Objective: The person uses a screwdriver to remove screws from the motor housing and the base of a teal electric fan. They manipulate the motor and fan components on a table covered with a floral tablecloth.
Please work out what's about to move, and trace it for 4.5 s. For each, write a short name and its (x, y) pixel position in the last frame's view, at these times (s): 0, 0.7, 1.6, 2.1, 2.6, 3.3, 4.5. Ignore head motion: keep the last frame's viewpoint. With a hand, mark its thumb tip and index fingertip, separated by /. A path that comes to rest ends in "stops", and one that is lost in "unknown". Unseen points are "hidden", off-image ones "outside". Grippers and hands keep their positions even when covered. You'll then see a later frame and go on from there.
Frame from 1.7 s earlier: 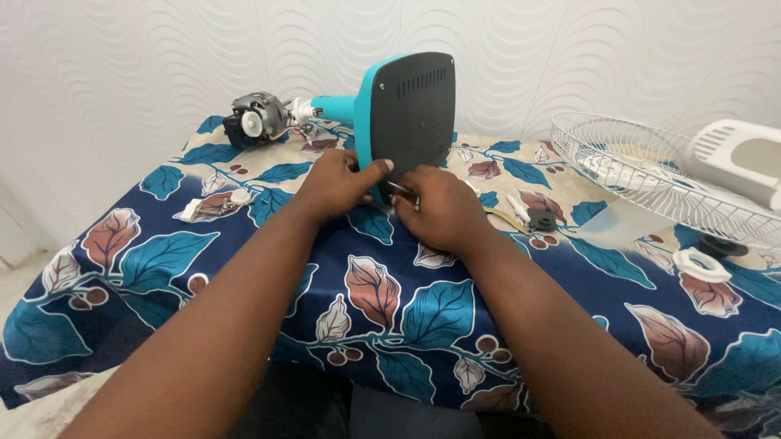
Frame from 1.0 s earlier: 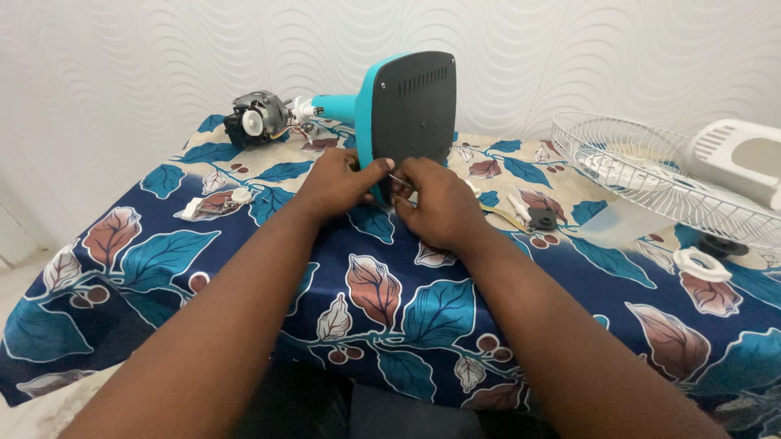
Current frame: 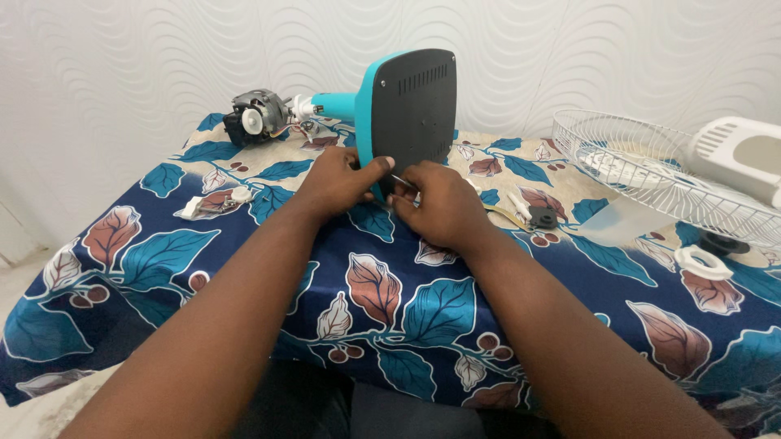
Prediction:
small green screwdriver: (408, 184) (416, 178) (417, 177) (411, 177) (410, 180) (415, 172) (418, 132)
left hand: (388, 162)/(386, 170) (390, 166)/(378, 168) (386, 180)/(386, 172) (314, 193)/(316, 192) (250, 201)/(252, 201) (244, 200)/(246, 202) (390, 144)/(368, 104)
right hand: (395, 202)/(402, 192) (404, 190)/(411, 184) (399, 180)/(401, 176) (394, 178)/(402, 177) (389, 183)/(404, 186) (399, 185)/(410, 186) (422, 152)/(415, 145)

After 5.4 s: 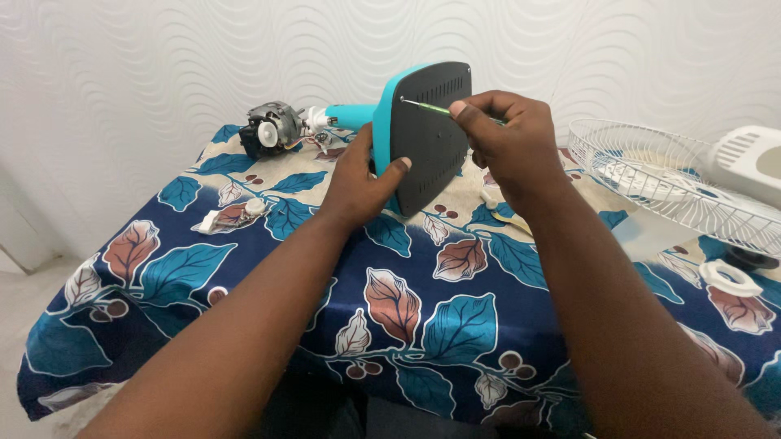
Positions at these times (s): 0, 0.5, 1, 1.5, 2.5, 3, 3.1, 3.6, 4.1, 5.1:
small green screwdriver: (442, 110) (441, 106) (434, 102) (437, 105) (432, 105) (437, 106) (431, 104) (432, 103) (446, 105) (417, 93)
right hand: (455, 109)/(453, 120) (452, 101)/(452, 114) (444, 98)/(463, 120) (451, 88)/(458, 116) (444, 104)/(451, 99) (445, 94)/(444, 90) (439, 103)/(442, 81) (440, 102)/(450, 67) (443, 118)/(453, 104) (398, 107)/(406, 108)

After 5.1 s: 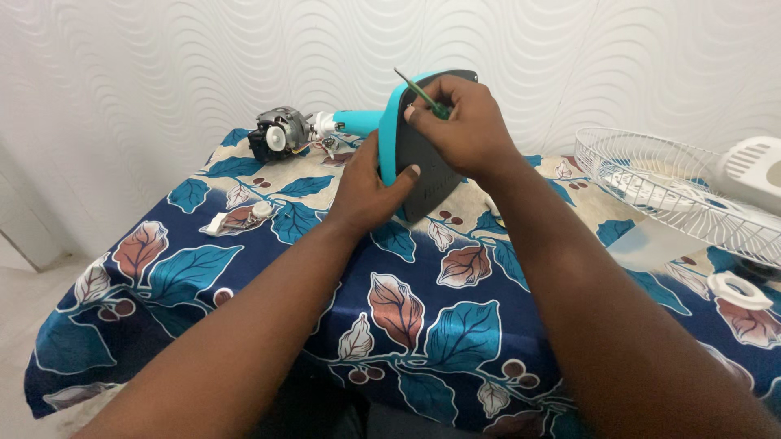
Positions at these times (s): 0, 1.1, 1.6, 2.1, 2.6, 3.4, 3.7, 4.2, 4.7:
teal fan body with black base and motor: (412, 146) (411, 149) (422, 133) (424, 136) (424, 136) (424, 136) (424, 136) (421, 143) (418, 144)
small green screwdriver: (426, 98) (422, 95) (454, 136) (463, 136) (451, 145) (447, 146) (448, 146) (461, 165) (498, 142)
small silver screw: (409, 110) hidden (423, 152) (426, 155) hidden hidden hidden hidden hidden
left hand: (413, 170)/(402, 132) (414, 171)/(403, 134) (422, 163)/(388, 113) (421, 163)/(417, 148) (378, 157)/(370, 148) (282, 208)/(273, 205) (379, 159)/(354, 144) (404, 174)/(385, 140) (395, 174)/(384, 138)
right hand: (407, 111)/(415, 112) (415, 116)/(422, 104) (425, 154)/(425, 150) (439, 151)/(438, 159) (437, 155)/(435, 169) (437, 157)/(438, 172) (438, 157)/(439, 173) (467, 159)/(448, 170) (503, 153)/(490, 167)

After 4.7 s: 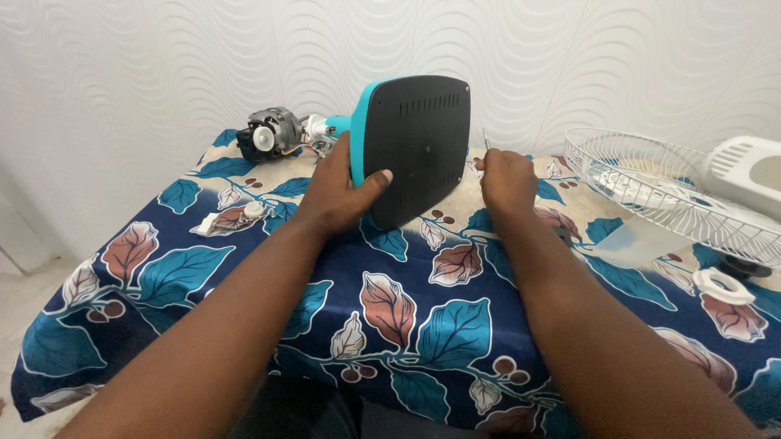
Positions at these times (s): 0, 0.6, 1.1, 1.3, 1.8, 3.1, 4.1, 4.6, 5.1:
small green screwdriver: (487, 143) (516, 150) (476, 158) (492, 159) (479, 177) (481, 182) (469, 181) stops
left hand: (385, 175)/(374, 139) (385, 175)/(375, 138) (384, 178)/(376, 141) (384, 177)/(375, 138) (383, 178)/(375, 138) (376, 180)/(388, 169) stops
right hand: (492, 154)/(480, 167) (513, 166)/(503, 175) (475, 171)/(468, 175) (488, 172)/(483, 177) (485, 183)/(489, 183) (480, 188)/(484, 181) (478, 186)/(477, 187) (469, 185)/(471, 186) (469, 179)/(475, 174)

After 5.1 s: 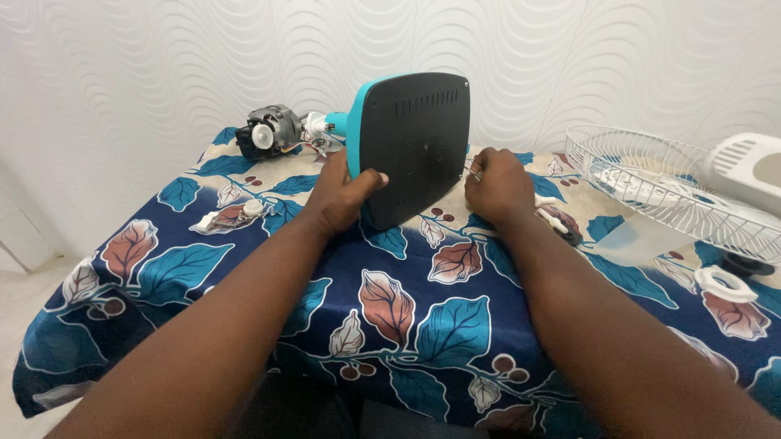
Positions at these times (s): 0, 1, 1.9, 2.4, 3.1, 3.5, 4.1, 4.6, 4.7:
teal fan body with black base and motor: (405, 144) (405, 144) (406, 143) (408, 142) (415, 135) stops
small green screwdriver: (473, 174) (469, 173) (469, 171) (469, 168) (457, 138) (429, 145) hidden hidden hidden
left hand: (379, 179)/(391, 161) (379, 178)/(389, 162) (379, 178)/(391, 164) (389, 175)/(393, 150) (430, 180)/(386, 112) (420, 166)/(400, 118) (382, 164)/(373, 161) (270, 200)/(254, 198) (270, 198)/(256, 194)
right hand: (470, 177)/(477, 172) (464, 178)/(468, 175) (466, 179)/(469, 176) (472, 175)/(473, 174) (463, 138)/(464, 138) (437, 146)/(435, 142) (416, 156)/(424, 153) stops

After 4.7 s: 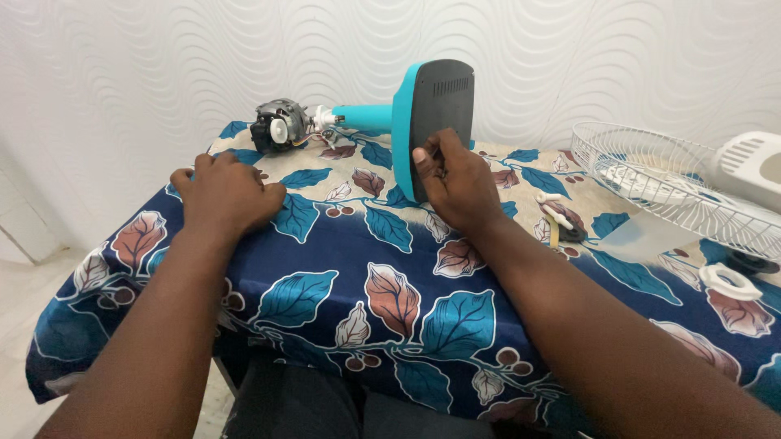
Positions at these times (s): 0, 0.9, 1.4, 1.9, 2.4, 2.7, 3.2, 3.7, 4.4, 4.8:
teal fan body with black base and motor: (420, 123) (420, 123) (420, 123) (420, 125) (419, 125) (415, 121) (413, 101) (413, 102) (411, 132) (414, 131)
left hand: (273, 190)/(260, 187) (254, 180)/(231, 180) (294, 165)/(289, 158) (423, 166)/(399, 127) (415, 183)/(396, 133) (417, 188)/(397, 133) (425, 203)/(403, 131) (423, 192)/(403, 128) (375, 129)/(393, 120) (364, 115)/(404, 125)
right hand: (417, 153)/(430, 152) (426, 144)/(438, 151) (438, 161)/(442, 149) (441, 166)/(444, 153) (454, 161)/(450, 151) (459, 157)/(452, 149) (427, 151)/(441, 122) (414, 160)/(441, 118) (486, 142)/(483, 128) (489, 124)/(499, 130)

